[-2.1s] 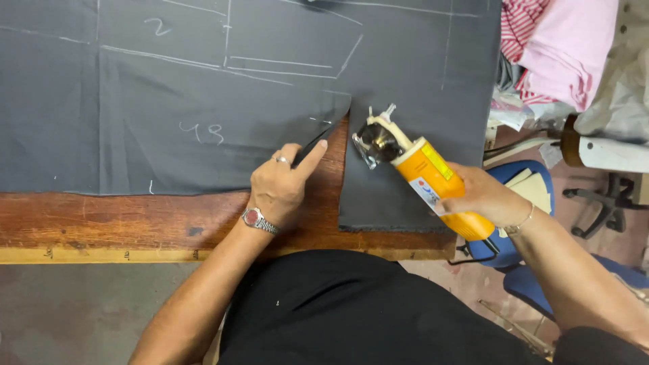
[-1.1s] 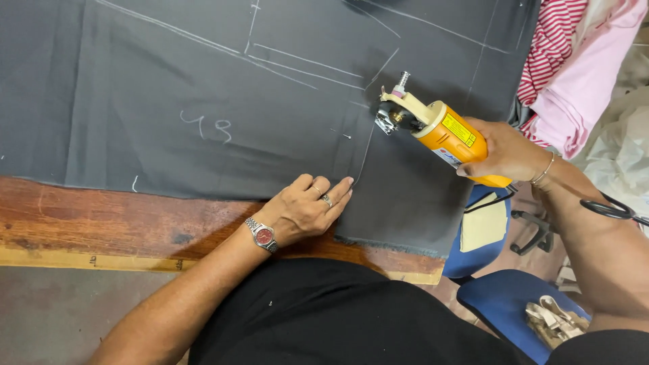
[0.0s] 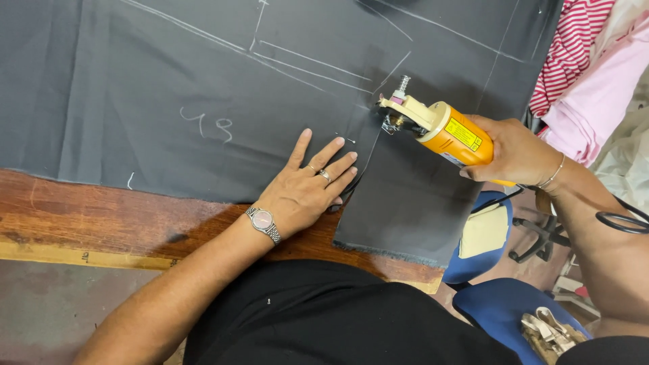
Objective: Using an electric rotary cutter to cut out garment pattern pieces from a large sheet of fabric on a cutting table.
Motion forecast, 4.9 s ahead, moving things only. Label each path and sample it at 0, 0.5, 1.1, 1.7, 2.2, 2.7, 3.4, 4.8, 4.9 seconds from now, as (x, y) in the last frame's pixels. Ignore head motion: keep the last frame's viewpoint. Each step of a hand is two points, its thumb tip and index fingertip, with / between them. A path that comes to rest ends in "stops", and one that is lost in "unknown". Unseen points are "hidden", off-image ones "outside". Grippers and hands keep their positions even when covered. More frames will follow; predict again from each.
yellow electric rotary cutter: (451, 135) (442, 129) (418, 117) (391, 104) (373, 94) (344, 76) (311, 60) (261, 39) (256, 35)
left hand: (342, 194)/(355, 170) (340, 191)/(357, 176) (336, 193)/(358, 179) (335, 197)/(355, 181) (248, 167)/(243, 107) (245, 177)/(241, 111) (239, 178)/(235, 113) (157, 163)/(117, 57) (157, 163)/(118, 57)
right hand: (462, 174)/(447, 127) (451, 168)/(436, 119) (428, 159)/(412, 107) (402, 148)/(387, 94) (385, 140)/(370, 85) (357, 125)/(342, 72) (326, 112)/(313, 62) (281, 95)/(269, 42) (275, 91)/(265, 42)

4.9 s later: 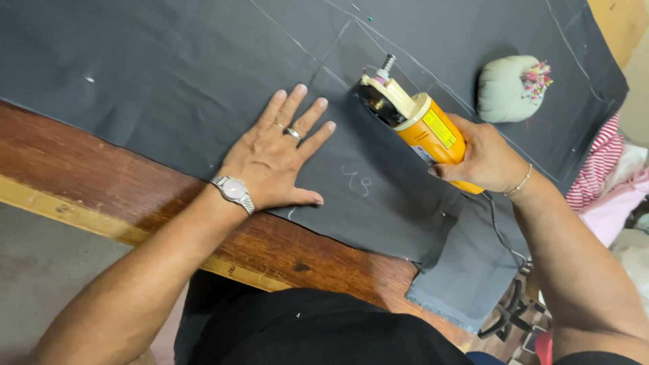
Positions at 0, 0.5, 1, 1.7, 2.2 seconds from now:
yellow electric rotary cutter: (428, 130) (412, 111) (396, 93) (386, 85) (382, 81)
left hand: (322, 203)/(335, 122) (323, 204)/(336, 125) (322, 202)/(334, 124) (229, 141)/(243, 56) (228, 151)/(251, 67)
right hand: (433, 172)/(429, 135) (420, 158)/(419, 123) (403, 141)/(399, 97) (391, 131)/(393, 94) (386, 128)/(387, 90)

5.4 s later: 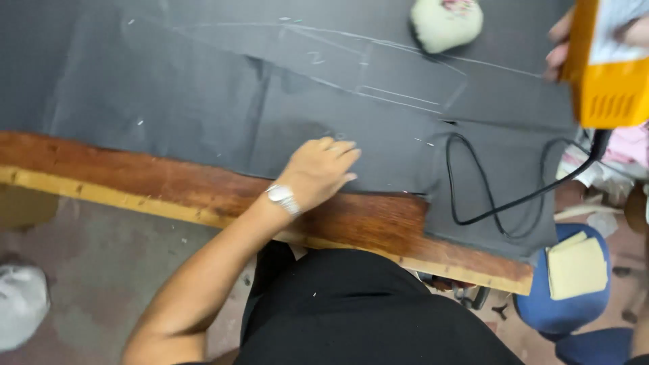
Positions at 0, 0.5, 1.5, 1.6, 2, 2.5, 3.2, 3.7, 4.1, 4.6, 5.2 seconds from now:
yellow electric rotary cutter: hidden (360, 30) (382, 59) (390, 61) (382, 64) (335, 66) (306, 52) (302, 55) (300, 55) (289, 52) (270, 43)
large dark gray chalk-marked fabric: (294, 91) (294, 91) (291, 110) (295, 114) (299, 119) (297, 114) (305, 106) stops
left hand: (354, 176)/(357, 152) (253, 161)/(257, 163) (313, 100)/(318, 85) (319, 101)/(326, 89) (317, 106)/(323, 105) (289, 94)/(296, 101) (251, 121)/(228, 83) (256, 127)/(231, 85) (255, 129)/(224, 85) stops

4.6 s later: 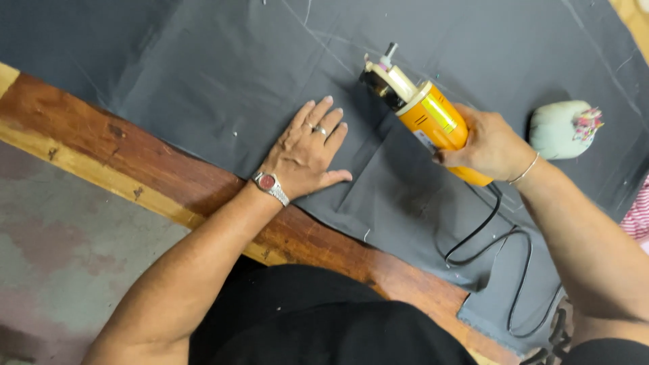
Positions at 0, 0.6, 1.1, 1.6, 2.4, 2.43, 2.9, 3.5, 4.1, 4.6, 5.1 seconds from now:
yellow electric rotary cutter: (430, 118) (418, 102) (407, 91) (393, 78) (368, 55) (367, 53) (358, 37) (334, 10) outside outside outside
left hand: (351, 175)/(344, 124) (350, 172)/(343, 123) (338, 162)/(330, 120) (273, 119)/(257, 68) (229, 77)/outside (228, 76)/outside (226, 77)/outside (225, 77)/outside (224, 79)/outside (181, 18)/outside (171, 11)/outside
right hand: (430, 157)/(435, 116) (415, 144)/(424, 107) (409, 137)/(416, 101) (393, 122)/(403, 90) (371, 97)/(376, 65) (370, 97)/(376, 64) (361, 85)/(369, 56) (335, 57)/(342, 31) (304, 40)/(325, 9) (286, 18)/outside outside

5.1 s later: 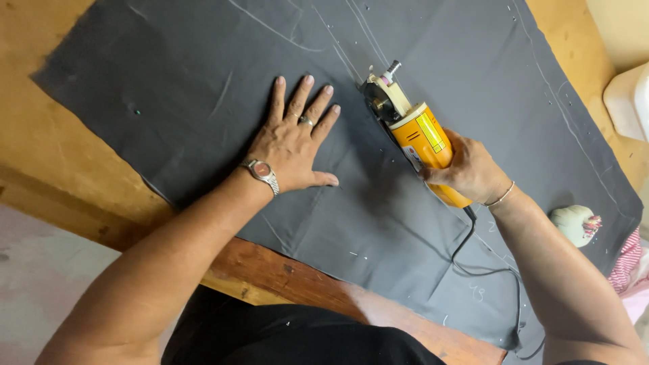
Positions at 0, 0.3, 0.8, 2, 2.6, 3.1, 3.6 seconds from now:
yellow electric rotary cutter: (419, 138) (410, 123) (403, 117) (378, 63) (366, 40) (358, 25) (337, 5)
left hand: (338, 182)/(338, 107) (336, 182)/(336, 108) (335, 182)/(335, 109) (293, 116)/(276, 35) stops
right hand: (417, 177)/(422, 150) (399, 168)/(414, 143) (394, 154)/(411, 131) (372, 108)/(386, 79) (365, 88)/(374, 50) (357, 74)/(366, 34) (336, 54)/(347, 15)

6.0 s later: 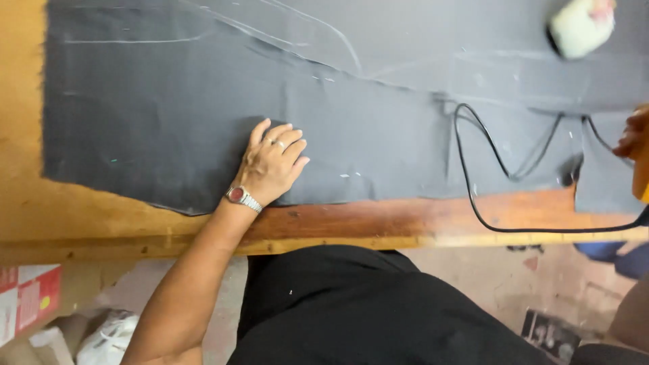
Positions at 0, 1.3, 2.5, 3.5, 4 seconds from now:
yellow electric rotary cutter: (641, 162) (413, 62) (441, 76) stops
large dark gray chalk-marked fabric: (304, 106) (304, 106) (421, 90) (409, 87) (416, 68)
left hand: (304, 157)/(302, 146) (312, 192)/(314, 174) (307, 175)/(290, 163) (316, 185)/(299, 169) (294, 189)/(277, 172)
right hand: outside/(629, 116) (405, 100)/(431, 53) (545, 180)/(547, 180) (559, 137)/(563, 137) (606, 134)/(606, 130)

